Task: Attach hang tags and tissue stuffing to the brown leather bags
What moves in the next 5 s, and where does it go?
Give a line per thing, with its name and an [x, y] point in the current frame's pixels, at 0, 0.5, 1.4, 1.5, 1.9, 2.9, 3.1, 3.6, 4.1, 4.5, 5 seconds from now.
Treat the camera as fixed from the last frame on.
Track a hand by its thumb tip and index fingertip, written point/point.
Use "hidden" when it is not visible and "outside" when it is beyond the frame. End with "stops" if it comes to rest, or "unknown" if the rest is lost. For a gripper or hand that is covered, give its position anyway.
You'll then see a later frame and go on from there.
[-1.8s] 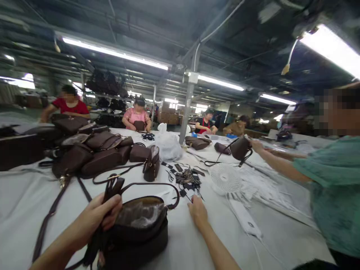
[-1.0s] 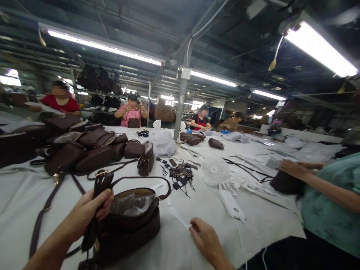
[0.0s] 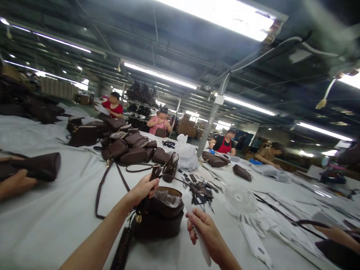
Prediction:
white paper strip: [194, 224] [174, 204] [167, 183] [166, 182] [165, 185] [161, 182] [164, 183] [166, 183] [168, 186] stops
left hand: [162, 181]/[156, 184] [165, 187]/[170, 170] [164, 192]/[170, 176] [164, 193]/[168, 173] [164, 197]/[170, 178] [166, 179]/[165, 185] [169, 180]/[167, 188] [166, 185]/[168, 188] [165, 186]/[171, 179] [167, 189]/[171, 183] [167, 189]/[171, 186]
right hand: [188, 213]/[186, 220] [164, 186]/[164, 186] [168, 175]/[164, 183] [165, 177]/[160, 182] [162, 177]/[159, 183] [175, 215]/[162, 202] [173, 204]/[166, 205] [167, 186]/[168, 181] [167, 186]/[173, 179] [168, 187]/[172, 177] [169, 191]/[169, 178]

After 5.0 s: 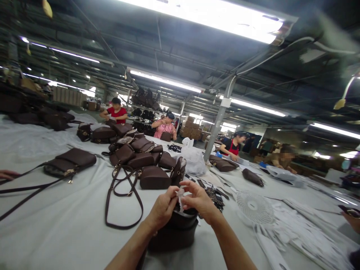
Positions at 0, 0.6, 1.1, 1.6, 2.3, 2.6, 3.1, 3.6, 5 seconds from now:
brown leather handbag: [175, 230] [177, 229] [174, 229] [175, 231] [173, 225] [173, 224] [177, 223] [176, 221] [178, 229]
white paper strip: [181, 197] [182, 201] [179, 202] [179, 202] [182, 179] [177, 180] [184, 184] [182, 187] hidden
left hand: [178, 197]/[183, 194] [177, 197]/[180, 197] [177, 197]/[179, 195] [179, 199]/[178, 200] [184, 187]/[182, 200] [182, 190]/[176, 199] [186, 218]/[188, 218] unknown
right hand: [181, 199]/[180, 185] [181, 193]/[178, 197] [183, 192]/[180, 197] [182, 196]/[181, 197] [184, 173]/[182, 175] [180, 180]/[181, 168] [189, 204]/[192, 204] [184, 204]/[184, 206] [185, 228]/[183, 232]

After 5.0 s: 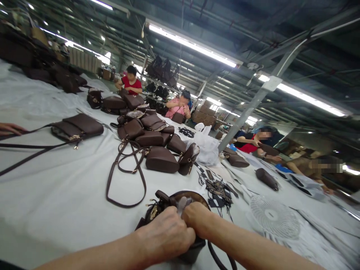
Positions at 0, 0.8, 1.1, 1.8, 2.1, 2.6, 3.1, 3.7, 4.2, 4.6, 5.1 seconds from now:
brown leather handbag: [183, 225] [185, 223] [186, 227] [188, 232] [188, 230] [189, 229] [192, 236] [190, 231] [191, 231] [195, 240] [197, 239]
left hand: [185, 236]/[182, 241] [187, 246]/[182, 250] [175, 222]/[176, 224] [175, 222]/[184, 225] [174, 219]/[181, 223] [207, 241]/[203, 232] [207, 238]/[205, 239] [196, 207]/[203, 211] [184, 196]/[189, 192] [217, 234]/[217, 236] [214, 224]/[216, 222]

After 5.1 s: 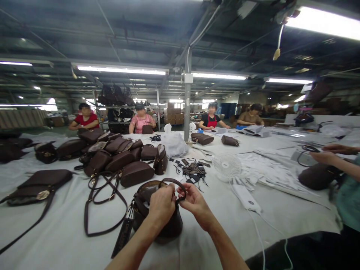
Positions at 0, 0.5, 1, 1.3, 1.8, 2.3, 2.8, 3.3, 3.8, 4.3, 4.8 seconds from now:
brown leather handbag: [160, 213] [160, 216] [163, 216] [171, 216] [176, 211] [175, 205] [180, 209] [179, 204] [178, 204] [177, 205] [174, 203]
left hand: [172, 196]/[174, 194] [164, 193]/[169, 192] [156, 197]/[158, 197] [160, 197]/[161, 198] [175, 192]/[179, 196] [170, 213]/[169, 188] [177, 217]/[170, 191] [173, 208]/[177, 190] [175, 209]/[178, 191] [172, 210]/[174, 203] [186, 201]/[183, 182]
right hand: [179, 203]/[181, 188] [166, 207]/[170, 201] [174, 208]/[179, 207] [181, 201]/[184, 196] [189, 199]/[191, 195] [190, 185]/[191, 182] [182, 192]/[181, 194] [177, 203]/[172, 203] [181, 196]/[178, 198] [191, 187]/[189, 187] [191, 180]/[189, 184]

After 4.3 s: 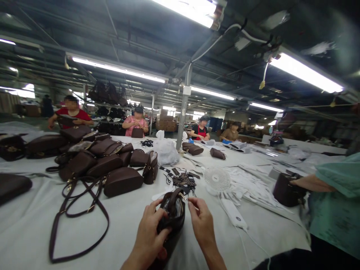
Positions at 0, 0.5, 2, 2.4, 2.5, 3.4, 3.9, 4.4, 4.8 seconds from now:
brown leather handbag: [170, 224] [166, 221] hidden hidden hidden [165, 246] [163, 253] [175, 243] [178, 232]
left hand: [164, 229]/[168, 221] [180, 218]/[177, 196] unknown
right hand: [187, 203]/[183, 202] [185, 194]/[182, 198] unknown

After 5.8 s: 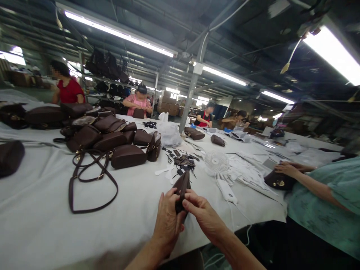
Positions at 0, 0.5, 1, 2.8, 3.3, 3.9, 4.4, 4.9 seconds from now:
brown leather handbag: [181, 195] [180, 204] [181, 204] [202, 151] [233, 150] stops
brown leather handbag: [154, 147] [154, 147] [154, 147] [154, 147] [154, 147] [159, 160] [159, 189] [158, 187]
black hang tag: hidden hidden hidden hidden hidden hidden [184, 165] [197, 159]
left hand: [181, 210]/[180, 196] [184, 213]/[184, 193] [182, 210]/[182, 193] [128, 188]/[131, 184] unknown
right hand: [182, 201]/[178, 204] [194, 194]/[192, 201] [185, 197]/[187, 196] [218, 143]/[217, 147] [165, 143]/[155, 138] [161, 147]/[157, 147] [183, 165]/[184, 165] [197, 157]/[197, 162]

